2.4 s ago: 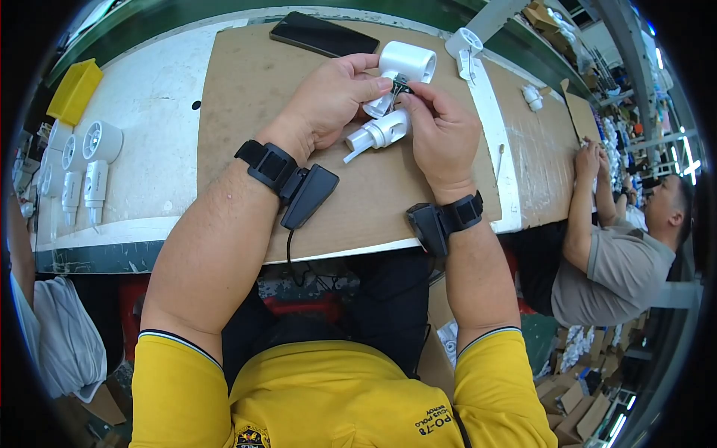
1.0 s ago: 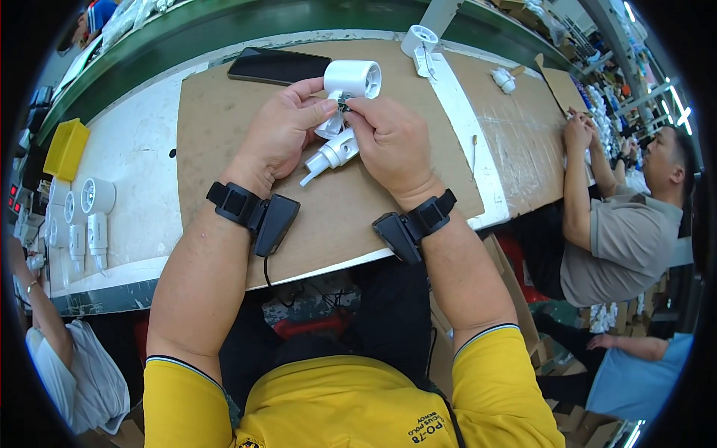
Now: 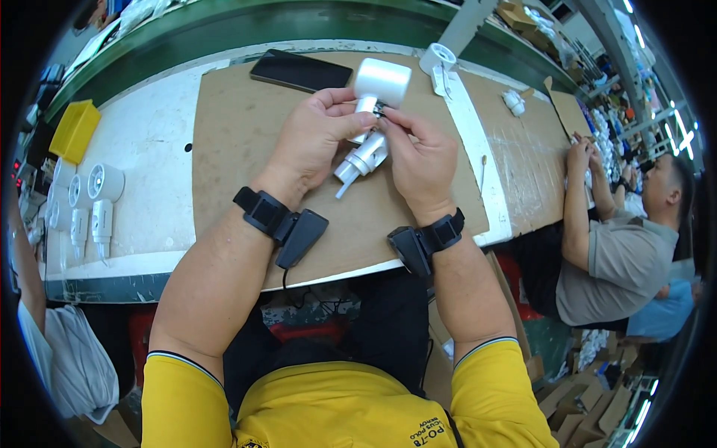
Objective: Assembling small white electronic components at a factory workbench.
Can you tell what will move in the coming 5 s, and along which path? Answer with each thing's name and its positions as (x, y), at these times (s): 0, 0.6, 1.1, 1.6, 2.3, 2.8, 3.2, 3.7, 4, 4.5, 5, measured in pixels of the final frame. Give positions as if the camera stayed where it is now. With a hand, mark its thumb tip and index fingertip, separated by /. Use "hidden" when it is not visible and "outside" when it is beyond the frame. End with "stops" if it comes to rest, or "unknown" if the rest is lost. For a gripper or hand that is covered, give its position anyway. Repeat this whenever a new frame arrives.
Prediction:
white handheld mini fan: (371, 116) (392, 93) (391, 94) (377, 115) (368, 124) (372, 123) (361, 118) (353, 122) stops
small brass-handled screwdriver: (483, 172) (483, 172) (483, 172) (483, 172) (483, 172) (483, 172) (478, 166) (472, 158) (454, 127) (401, 114) (405, 124)
left hand: (372, 116)/(361, 93) (399, 118)/(377, 95) (397, 119)/(373, 101) (368, 109)/(370, 89) (361, 105)/(365, 92) (366, 110)/(368, 87) (353, 106)/(369, 85) (345, 111)/(362, 84) stops
right hand: (384, 124)/(385, 115) (407, 115)/(406, 107) (407, 117)/(405, 110) (399, 112)/(402, 105) (386, 125)/(383, 114) (387, 128)/(385, 115) (458, 150)/(464, 137) (475, 162)/(483, 157) (449, 126)/(442, 115) (388, 114)/(386, 104) (391, 122)/(388, 111)

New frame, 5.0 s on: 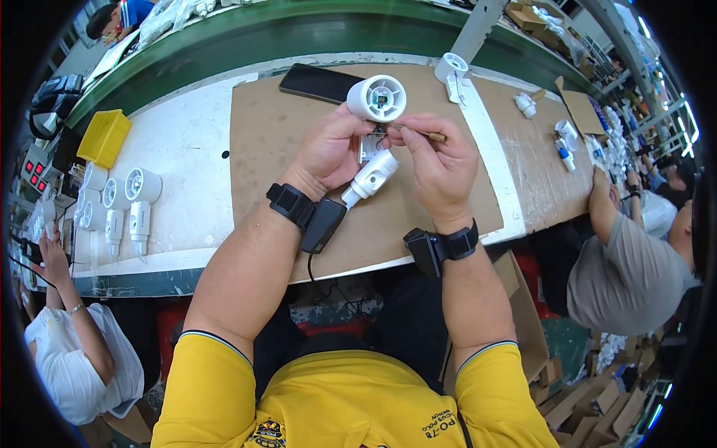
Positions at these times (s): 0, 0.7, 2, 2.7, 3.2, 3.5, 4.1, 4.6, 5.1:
white handheld mini fan: (375, 134) (382, 142) (355, 147) (323, 123) (316, 109) (340, 137) (347, 137) (370, 138) (376, 144)
small brass-handled screwdriver: (421, 133) (415, 168) (416, 148) (403, 133) (425, 134) (406, 142) (402, 143) (411, 148) (427, 147)
left hand: (370, 124)/(386, 99) (375, 131)/(393, 106) (353, 129)/(382, 103) (329, 112)/(349, 95) (314, 95)/(330, 83) (335, 116)/(356, 93) (339, 121)/(364, 113) (363, 126)/(380, 105) (369, 130)/(392, 104)
right hand: (409, 131)/(406, 122) (407, 159)/(408, 156) (399, 137)/(401, 136) (388, 132)/(389, 131) (405, 120)/(403, 124) (387, 133)/(386, 133) (388, 136)/(388, 130) (403, 139)/(404, 130) (421, 138)/(418, 130)

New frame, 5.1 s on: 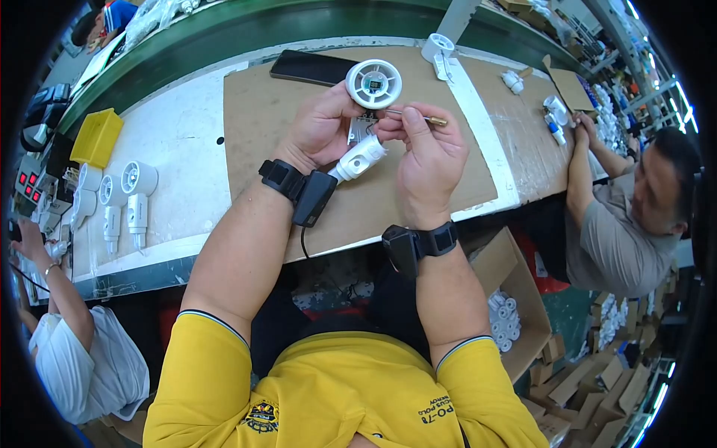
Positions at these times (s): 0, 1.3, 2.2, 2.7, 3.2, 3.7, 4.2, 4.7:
white handheld mini fan: (367, 120) (362, 117) (367, 94) (374, 91) stops
small brass-handled screwdriver: (418, 116) hidden (450, 139) stops
left hand: (360, 106)/(381, 81) (357, 104)/(373, 78) (358, 92)/(362, 65) (366, 87)/(367, 67) (371, 89)/(365, 68) (374, 93)/(364, 67) (370, 93)/(360, 63) (384, 107)/(360, 64)
right hand: (411, 109)/(408, 103) (414, 109)/(425, 93) (369, 129)/(397, 107) (385, 125)/(397, 86) (389, 108)/(405, 82) (390, 105)/(407, 83) (371, 114)/(401, 82) (372, 114)/(403, 79)

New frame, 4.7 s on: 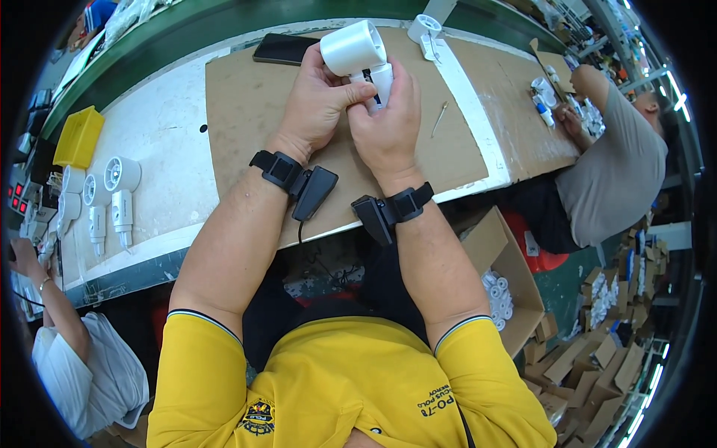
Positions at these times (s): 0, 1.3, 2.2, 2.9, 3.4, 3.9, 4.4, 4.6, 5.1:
white handheld mini fan: (365, 72) (362, 76) (318, 67) (236, 85) (163, 172) (134, 192) (138, 199) stops
left hand: (371, 87)/(346, 44) (380, 99)/(380, 69) (344, 87)/(333, 67) (246, 114)/(217, 99) (174, 181)/(155, 183) (145, 199)/(123, 198) (263, 203)/(248, 193) stops
right hand: (359, 94)/(390, 58) (363, 103)/(377, 90) (337, 111)/(355, 88) (352, 101)/(364, 88) (345, 101)/(354, 90) (344, 105)/(350, 95) (452, 99)/(465, 84) (545, 123)/(553, 110) (533, 114)/(540, 108)

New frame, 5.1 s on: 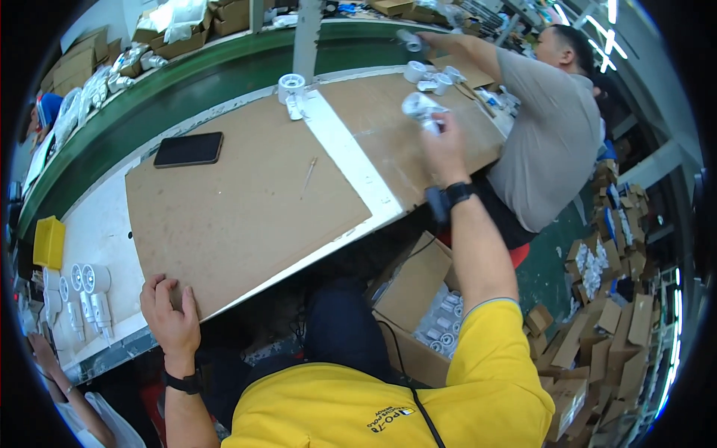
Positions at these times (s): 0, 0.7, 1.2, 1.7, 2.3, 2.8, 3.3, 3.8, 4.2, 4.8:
white handheld mini fan: (423, 114) (168, 308) (201, 216) (206, 195) (203, 211) (200, 211) (201, 210) (202, 207) stops
left hand: (180, 293)/(170, 285) (154, 299)/(153, 260) (180, 208)/(188, 198) (192, 183)/(195, 175) (194, 215)/(190, 199) (189, 209)/(191, 205) (193, 203)/(196, 199) (196, 206)/(203, 211) (190, 194)/(199, 187) (196, 195)/(202, 191)
right hand: (422, 126)/(428, 116) (192, 335)/(170, 309) (220, 224)/(214, 210) (215, 199)/(217, 195) (210, 204)/(209, 206) (207, 201)/(201, 194) (211, 206)/(204, 191) (212, 205)/(205, 198) (216, 205)/(208, 197) (211, 205)/(203, 201)

